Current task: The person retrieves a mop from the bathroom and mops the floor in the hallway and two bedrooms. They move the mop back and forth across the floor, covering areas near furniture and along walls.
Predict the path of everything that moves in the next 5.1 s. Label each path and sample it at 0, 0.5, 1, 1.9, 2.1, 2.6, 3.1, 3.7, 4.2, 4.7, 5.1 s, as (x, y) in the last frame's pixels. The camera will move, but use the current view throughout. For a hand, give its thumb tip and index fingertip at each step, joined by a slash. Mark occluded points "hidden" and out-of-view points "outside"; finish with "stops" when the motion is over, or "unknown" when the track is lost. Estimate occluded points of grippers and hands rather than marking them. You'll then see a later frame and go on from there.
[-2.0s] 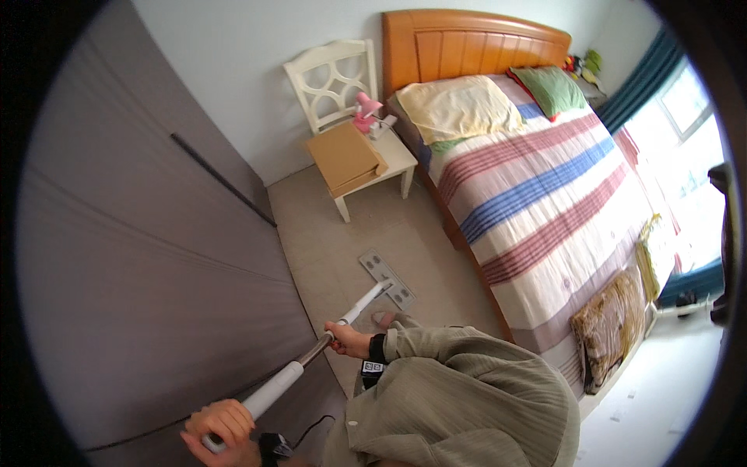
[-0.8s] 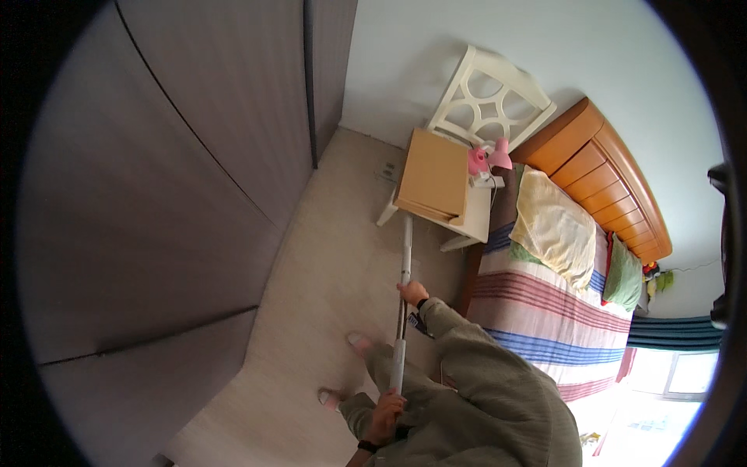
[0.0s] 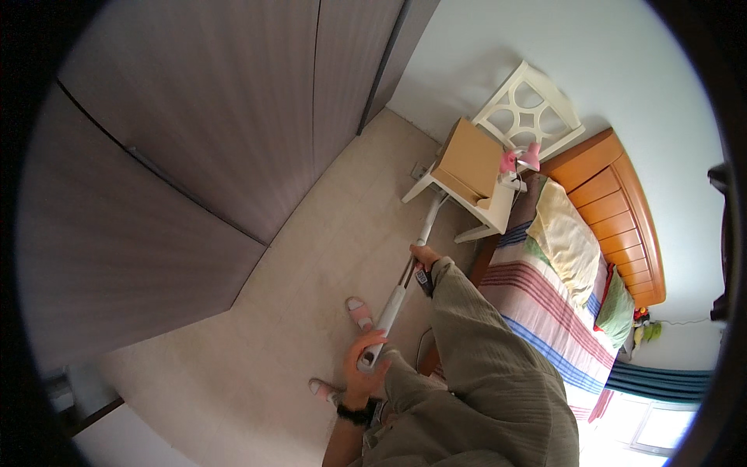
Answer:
flat mop with white handle: (421, 241) (414, 263) (429, 265) (435, 281) (412, 324) (297, 448) outside (383, 442) outside outside outside
left hand: (378, 354)/(379, 344) (336, 369)/(344, 381) (346, 364)/(347, 379) (358, 389)/(355, 402) (324, 450)/(324, 456) unknown
right hand: (408, 246)/(413, 257) (392, 264)/(395, 275) (395, 255)/(397, 267) (391, 262)/(391, 273) (373, 296)/(373, 307) (263, 425)/(273, 441) (270, 452)/(274, 462) (367, 400)/(370, 409) outside outside (343, 440)/(347, 450)

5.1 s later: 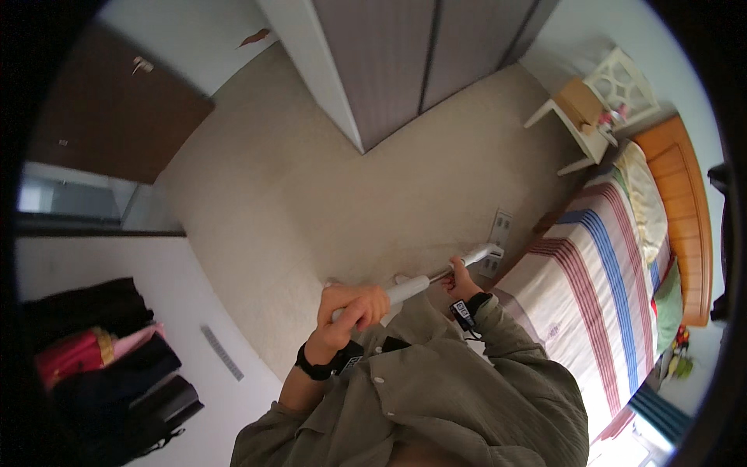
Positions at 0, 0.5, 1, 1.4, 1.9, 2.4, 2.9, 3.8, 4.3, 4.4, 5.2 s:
flat mop with white handle: (463, 263) (242, 264) (181, 242) (304, 219) (237, 186) (152, 171) (170, 194) (159, 206) (137, 191) (136, 195) (201, 274)
left hand: (365, 305)/(358, 323) (117, 341)/(124, 346) (95, 349)/(105, 344) (186, 241)/(189, 257) (118, 189)/(123, 207) (70, 203)/(76, 214) (75, 200)/(78, 207) (66, 206)/(69, 218) (56, 217)/(62, 227) (52, 225)/(58, 234) (129, 238)/(129, 249)
right hand: (451, 256)/(451, 270) (256, 260)/(256, 278) (207, 245)/(210, 261) (344, 218)/(338, 233) (269, 194)/(261, 208) (167, 176)/(166, 187) (196, 198)/(192, 210) (169, 207)/(165, 217) (145, 188)/(142, 197) (145, 192)/(143, 202) (250, 277)/(247, 288)

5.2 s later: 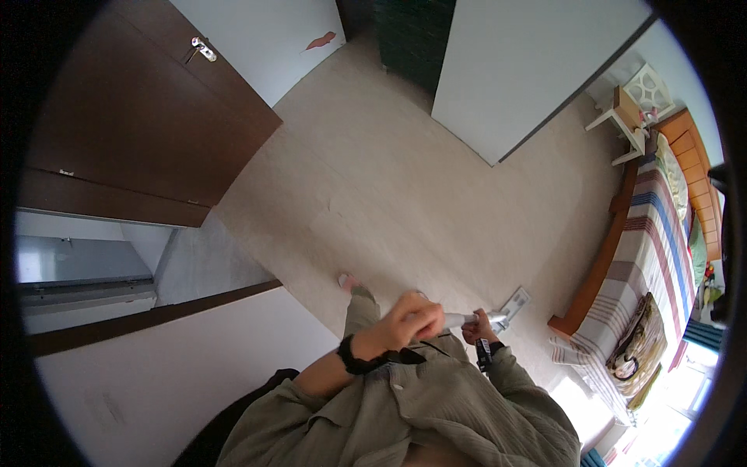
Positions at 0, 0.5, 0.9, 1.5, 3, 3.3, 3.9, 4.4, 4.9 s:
flat mop with white handle: (490, 319) (271, 237) (256, 224) (462, 353) (318, 251) (406, 366) (336, 315) (209, 163) (182, 160)
left hand: (436, 310)/(419, 331) (91, 258)/(106, 277) (95, 296)/(106, 314) (411, 312)/(386, 322) (189, 131)/(186, 148) (347, 313)/(333, 315) (271, 238)/(261, 242) (155, 88)/(149, 98) (107, 98)/(114, 109)
right hand: (473, 308)/(474, 320) (271, 241)/(267, 253) (254, 227)/(253, 243) (451, 338)/(443, 349) (334, 223)/(325, 226) (418, 340)/(409, 341) (348, 290)/(339, 290) (224, 140)/(218, 145) (218, 158)/(211, 164)

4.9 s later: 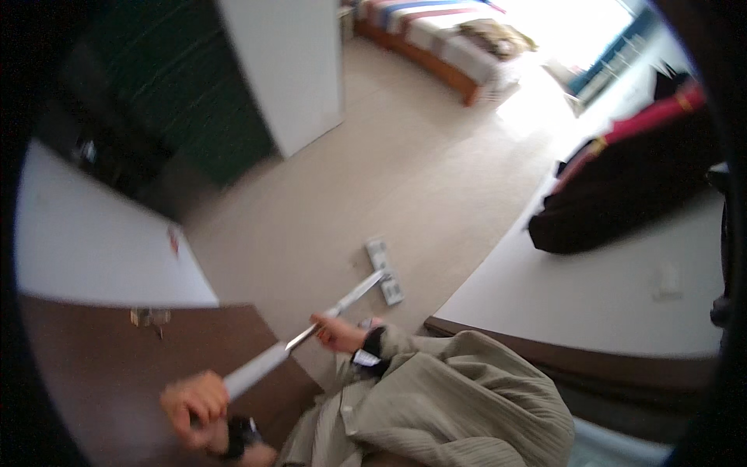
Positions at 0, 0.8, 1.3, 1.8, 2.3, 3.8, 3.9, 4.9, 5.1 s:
flat mop with white handle: (334, 312) (271, 351) (284, 256) (253, 211) (198, 282) (415, 334) (419, 326) outside outside
left hand: (179, 418)/(207, 422) outside (196, 358)/(205, 368) (176, 289)/(196, 297) (188, 361)/(210, 362) (423, 459)/(428, 461) (424, 442)/(431, 445) outside outside
right hand: (312, 315)/(317, 324) (265, 358)/(273, 369) (300, 261)/(307, 271) (267, 226)/(271, 233) (217, 301)/(225, 302) (394, 318)/(402, 325) (401, 308)/(410, 315) outside outside

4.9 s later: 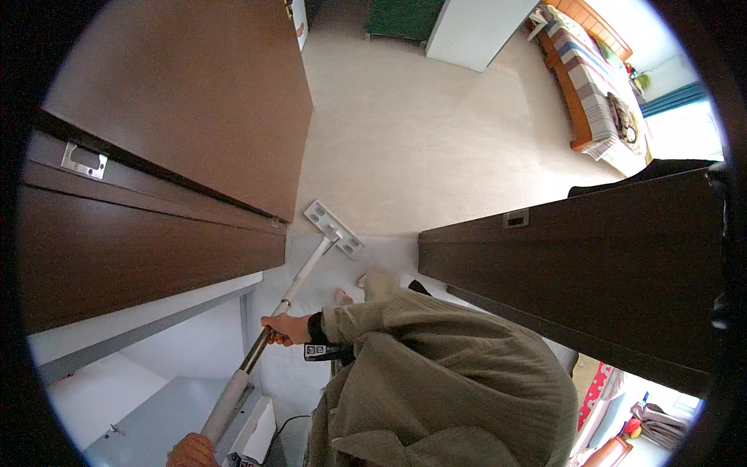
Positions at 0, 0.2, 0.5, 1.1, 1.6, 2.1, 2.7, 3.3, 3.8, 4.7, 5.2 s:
flat mop with white handle: (284, 307) (307, 280) (427, 183) (420, 177) (316, 330) (320, 288) (328, 171) (353, 377) (361, 455) (368, 399) outside
left hand: (188, 465)/outside (161, 440)/(175, 429) (277, 218)/(318, 255) (275, 184)/(297, 227) outside outside (290, 283)/(320, 283) outside outside outside outside
right hand: (259, 319)/(266, 337) (287, 282)/(293, 299) (404, 189)/(402, 200) (392, 186)/(388, 199) (293, 351)/(306, 363) (310, 306)/(325, 320) (327, 186)/(335, 192) (350, 379)/(363, 387) (359, 452)/(370, 453) (367, 374)/(376, 376) outside

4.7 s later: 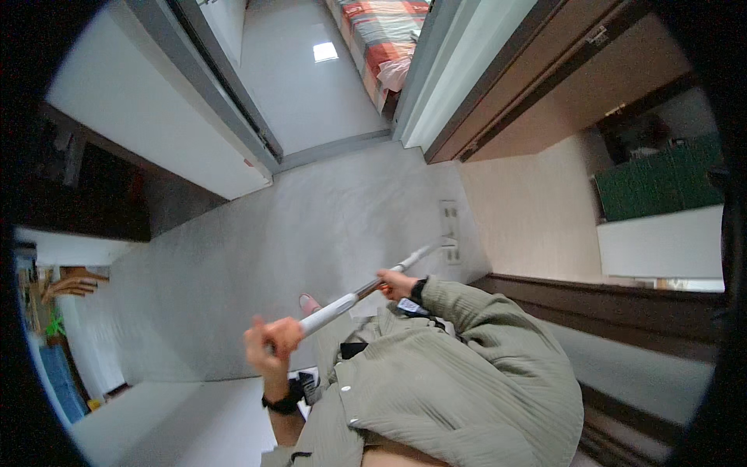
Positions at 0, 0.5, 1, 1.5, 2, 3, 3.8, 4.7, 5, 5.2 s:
flat mop with white handle: (398, 270) (192, 310) (254, 296) (353, 298) (174, 275) (354, 420) (225, 252) (231, 143) (287, 119) (284, 113)
left hand: (247, 327)/(276, 356) (76, 405)/(101, 422) (73, 362)/(105, 386) (209, 289)/(222, 324) (51, 289)/(62, 310) (312, 389)/(288, 395) (107, 286)/(119, 306) (118, 253)/(119, 251) (243, 194)/(221, 193) (223, 179)/(208, 184)
right hand: (375, 274)/(377, 285) (183, 317)/(186, 326) (255, 293)/(257, 308) (351, 290)/(349, 303) (166, 261)/(164, 271) (368, 389)/(354, 387) (234, 242)/(234, 252) (256, 158)/(253, 171) (287, 142)/(287, 151) (276, 144)/(277, 151)

